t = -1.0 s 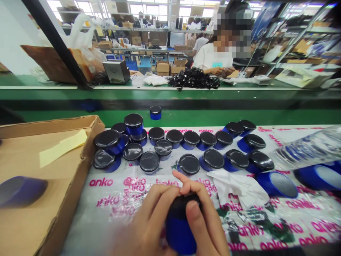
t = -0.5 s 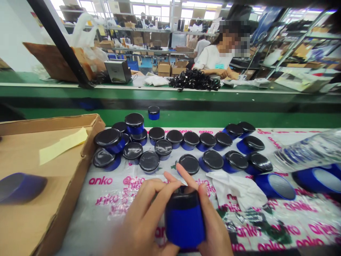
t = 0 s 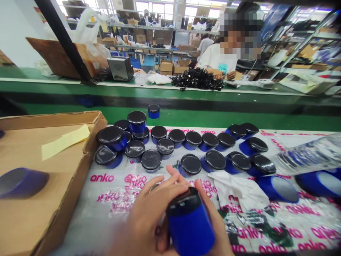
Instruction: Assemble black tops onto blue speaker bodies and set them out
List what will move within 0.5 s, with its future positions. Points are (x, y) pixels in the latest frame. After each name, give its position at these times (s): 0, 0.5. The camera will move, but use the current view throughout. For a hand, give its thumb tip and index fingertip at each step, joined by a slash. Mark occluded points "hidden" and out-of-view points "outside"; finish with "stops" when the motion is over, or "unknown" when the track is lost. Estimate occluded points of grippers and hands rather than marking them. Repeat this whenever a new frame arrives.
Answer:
blue speaker with black top: (190, 223) (176, 203)
left hand: (183, 241)/(190, 191) (170, 215)/(176, 190)
right hand: (199, 179)/(167, 172) (166, 230)/(183, 173)

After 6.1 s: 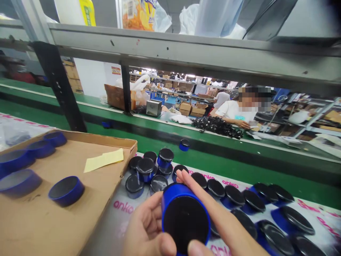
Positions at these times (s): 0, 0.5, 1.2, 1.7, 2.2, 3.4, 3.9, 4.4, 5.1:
blue speaker with black top: (185, 217) (182, 211) (180, 211) (174, 202) (182, 206) (185, 206) (196, 150) stops
blue speaker with black top: (165, 158) (165, 158) (165, 158) (165, 158) (165, 158) (165, 158) (165, 158) (164, 159) (200, 203)
right hand: (195, 238)/(179, 171) (198, 252)/(177, 170) (193, 198)/(174, 170) (173, 223)/(171, 180) unknown

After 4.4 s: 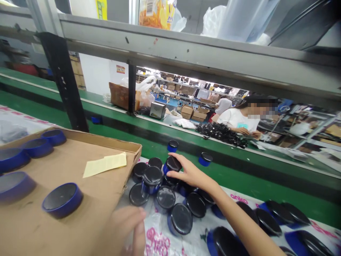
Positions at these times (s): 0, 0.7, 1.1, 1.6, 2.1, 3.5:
blue speaker with black top: (172, 168) (224, 232) (217, 226) (217, 231) (205, 224) (224, 252)
right hand: (168, 167)/(169, 153) (259, 234)/(221, 187) (251, 218)/(233, 214) (229, 236)/(223, 208) (210, 248)/(213, 207) (235, 241)/(229, 213)

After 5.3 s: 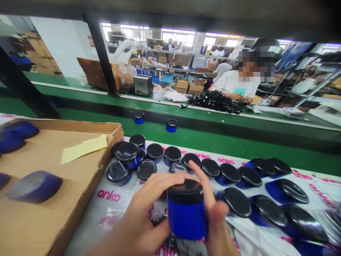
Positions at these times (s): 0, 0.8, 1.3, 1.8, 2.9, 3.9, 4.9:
blue speaker with black top: (186, 209) (193, 228) (192, 226) (189, 225) (189, 220) (185, 212) (188, 214)
left hand: (176, 214)/(186, 182) (186, 239)/(193, 201) (186, 235)/(192, 194) (186, 233)/(189, 195) (185, 229)/(188, 189) (186, 230)/(185, 185) (178, 217)/(189, 185)

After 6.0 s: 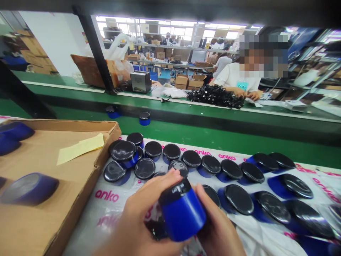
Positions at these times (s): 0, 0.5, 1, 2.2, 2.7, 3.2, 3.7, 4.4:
blue speaker with black top: (182, 210) (179, 211) (178, 208) (187, 237) (186, 223) (184, 208) (189, 232) (181, 126)
left hand: (182, 235)/(181, 179) (163, 230)/(183, 199) (169, 209)/(184, 194) (168, 216)/(174, 181) unknown
right hand: (198, 185)/(177, 174) (186, 189)/(174, 165) (193, 203)/(179, 162) outside/(190, 187) (174, 248)/(191, 181) (175, 229)/(187, 177) (201, 249)/(180, 179) (179, 122)/(182, 120)

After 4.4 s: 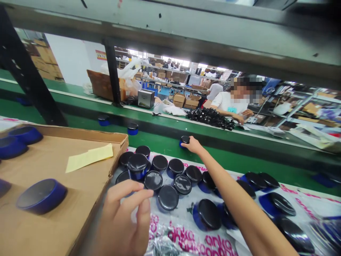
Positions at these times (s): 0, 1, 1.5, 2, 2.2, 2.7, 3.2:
blue speaker with black top: (182, 186) (191, 222) (185, 217) (186, 228) (189, 228) (185, 223) (194, 246)
left hand: (139, 197)/(151, 192) (185, 226)/(194, 197) (182, 228)/(190, 197) (187, 251)/(182, 201) (193, 228)/(186, 186) (184, 231)/(181, 200) outside/(195, 214)
right hand: (182, 139)/(184, 137) (201, 245)/(198, 181) (199, 231)/(197, 226) (204, 220)/(204, 223) (205, 214)/(205, 220) (198, 220)/(204, 227) outside/(205, 230)

